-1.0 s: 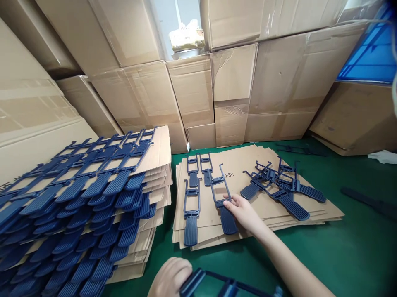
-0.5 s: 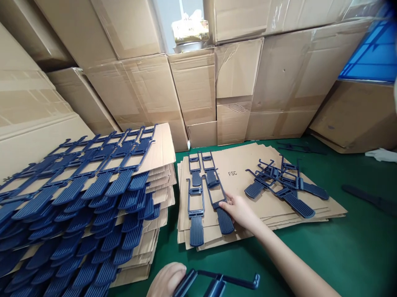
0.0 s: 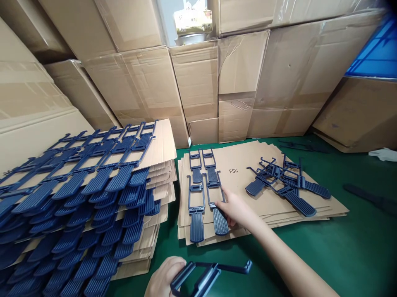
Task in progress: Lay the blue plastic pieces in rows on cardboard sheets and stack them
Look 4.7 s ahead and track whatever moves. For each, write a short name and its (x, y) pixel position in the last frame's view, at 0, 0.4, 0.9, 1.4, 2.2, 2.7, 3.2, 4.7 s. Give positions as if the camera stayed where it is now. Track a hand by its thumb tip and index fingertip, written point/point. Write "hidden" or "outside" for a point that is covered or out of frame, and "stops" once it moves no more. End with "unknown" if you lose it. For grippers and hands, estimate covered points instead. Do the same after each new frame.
blue plastic pedal piece: (216, 205) (220, 202) (241, 193) (230, 199) (217, 207) (217, 213) (217, 204) (217, 204)
blue plastic pedal piece: (187, 276) (187, 273) (185, 275) (182, 278) (186, 251) (210, 189) (223, 180) (225, 160)
left hand: (180, 277)/(187, 264) (181, 275)/(189, 263) (178, 276)/(185, 263) (174, 280)/(182, 265) (181, 267)/(184, 257) (207, 203)/(209, 206) (220, 196)/(224, 192) (216, 208)/(214, 219)
right hand: (218, 202)/(218, 189) (221, 205)/(224, 184) (243, 202)/(239, 181) (233, 207)/(235, 191) (221, 219)/(224, 213) (216, 208)/(219, 201) (221, 186)/(222, 195) (249, 163)/(256, 157)

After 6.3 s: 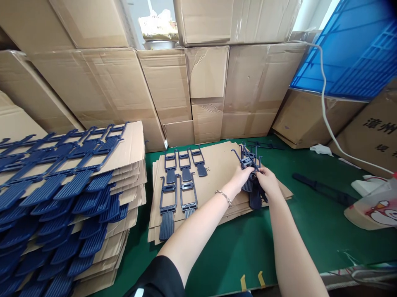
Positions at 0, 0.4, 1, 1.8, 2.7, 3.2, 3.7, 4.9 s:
blue plastic pedal piece: (257, 175) (261, 171) (264, 173) hidden (211, 195) (213, 199) (213, 199) (210, 202)
blue plastic pedal piece: (249, 164) (249, 164) (249, 164) (249, 164) (249, 164) (247, 163) (217, 162) (212, 161)
blue plastic pedal piece: (251, 174) (253, 175) (240, 176) (172, 202) (172, 203) (180, 193) (174, 194) (173, 193)
blue plastic pedal piece: (247, 172) (249, 169) (236, 173) (163, 198) (169, 201) (177, 191) (170, 192) (169, 191)
left hand: (251, 165)/(251, 166) (252, 162)/(253, 163) (234, 160)/(235, 162) (159, 182)/(156, 189) (168, 182)/(168, 184) (176, 178)/(179, 182) (171, 180)/(175, 183) (171, 180)/(175, 186)
right hand: (255, 173)/(254, 172) (260, 168)/(260, 167) (256, 165)/(255, 166) unknown

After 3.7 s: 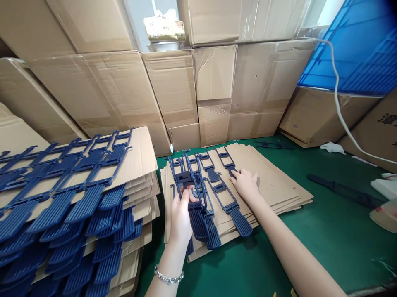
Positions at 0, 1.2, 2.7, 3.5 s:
blue plastic pedal piece: (197, 206) (196, 206) (256, 205) (247, 206)
blue plastic pedal piece: (193, 205) (192, 205) (198, 207) (210, 205)
left hand: (188, 189)/(191, 192) (187, 190)/(192, 195) (194, 191)/(197, 189) (199, 192)/(204, 184)
right hand: (232, 177)/(232, 173) (228, 194)/(228, 196) (255, 188)/(249, 183) (245, 185)/(243, 181)

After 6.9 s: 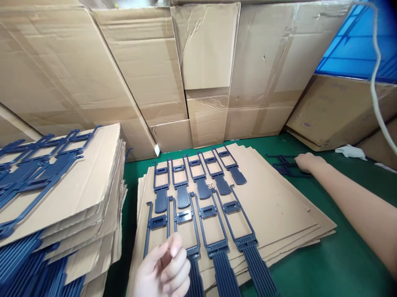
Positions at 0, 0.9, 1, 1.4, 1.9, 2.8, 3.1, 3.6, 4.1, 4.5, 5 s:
blue plastic pedal piece: (292, 164) (213, 186) (157, 266) (212, 216) (346, 190) (330, 259) (322, 263) (309, 254) (307, 264) (307, 264) (298, 252)
blue plastic pedal piece: (293, 172) hidden hidden outside outside outside outside outside outside outside outside
left hand: (171, 244)/(170, 261) (175, 270)/(184, 224) (173, 270)/(183, 223) (190, 255)/(191, 246) (190, 259)/(194, 247) (191, 261)/(194, 245) (190, 262)/(192, 248) (192, 261)/(196, 249) (198, 261)/(201, 247) (199, 265)/(202, 251) (198, 265)/(202, 249)
right hand: (302, 159)/(297, 163) (242, 190)/(246, 199) (207, 229)/(209, 239) (228, 210)/(218, 208) (322, 179)/(306, 178) (292, 248)/(297, 221) (290, 266)/(294, 245) (295, 276)/(298, 267) outside outside (301, 271)/(311, 243)

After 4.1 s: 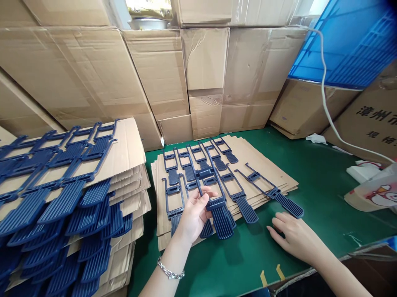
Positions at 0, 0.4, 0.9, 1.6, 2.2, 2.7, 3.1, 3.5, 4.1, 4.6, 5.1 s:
blue plastic pedal piece: (204, 224) (204, 224) (204, 224) (204, 224) (204, 224) (204, 224) (204, 224) (204, 224) (204, 224) (230, 215) (226, 219)
blue plastic pedal piece: (201, 160) (201, 160) (201, 160) (201, 160) (201, 160) (201, 160) (201, 160) (201, 160) (201, 160) (213, 165) (215, 165)
blue plastic pedal piece: (221, 201) (221, 201) (221, 201) (221, 201) (221, 201) (221, 201) (221, 201) (221, 201) (221, 201) (247, 203) (247, 210)
blue plastic pedal piece: (216, 157) (216, 157) (216, 157) (216, 157) (216, 157) (216, 157) (216, 157) (216, 157) (216, 157) (226, 160) (230, 162)
blue plastic pedal piece: (239, 196) (239, 196) (239, 196) (239, 196) (239, 196) (239, 196) (239, 196) (239, 196) (239, 196) (262, 193) (265, 203)
blue plastic pedal piece: (227, 152) (227, 152) (227, 152) (227, 152) (227, 152) (227, 152) (227, 152) (227, 152) (227, 152) (233, 153) (239, 154)
blue plastic pedal piece: (274, 193) (274, 193) (269, 191) (251, 183) (253, 183) (253, 183) (253, 183) (253, 183) (253, 183) (269, 177) (275, 186)
blue plastic pedal piece: (216, 203) (217, 204) (215, 205) (212, 204) (254, 238) (299, 187) (312, 172) (297, 161) stops
cardboard sheet: (223, 174) (223, 174) (223, 174) (223, 174) (223, 174) (223, 174) (223, 174) (226, 177) (224, 178) (233, 178) (235, 181)
left hand: (207, 194)/(208, 190) (209, 195)/(209, 191) (208, 195)/(209, 190) (205, 193)/(207, 189) (249, 238)/(252, 220) (209, 257)/(220, 247) (162, 236)/(161, 222) (172, 219)/(161, 209) (155, 231)/(158, 218) (173, 243)/(177, 229) (169, 244)/(174, 231)
right hand: (269, 226)/(280, 234) (272, 228)/(282, 240) (272, 207)/(279, 190) (256, 193)/(254, 183) (256, 250)/(245, 245) unknown

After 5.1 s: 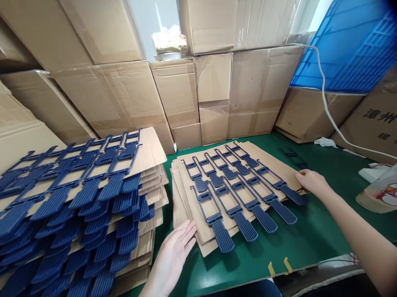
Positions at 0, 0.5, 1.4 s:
blue plastic pedal piece: (234, 210) (234, 221) (237, 205)
blue plastic pedal piece: (223, 166) (232, 170) (233, 157)
blue plastic pedal piece: (253, 204) (257, 218) (261, 202)
blue plastic pedal piece: (237, 163) (247, 168) (249, 154)
blue plastic pedal piece: (270, 198) (280, 215) (284, 199)
blue plastic pedal piece: (246, 156) (259, 162) (261, 148)
blue plastic pedal piece: (280, 184) (297, 202) (300, 186)
cardboard sheet: (243, 181) (254, 190) (254, 176)
left hand: (186, 229)/(189, 220) (188, 225)/(188, 213) (197, 210)/(189, 192)

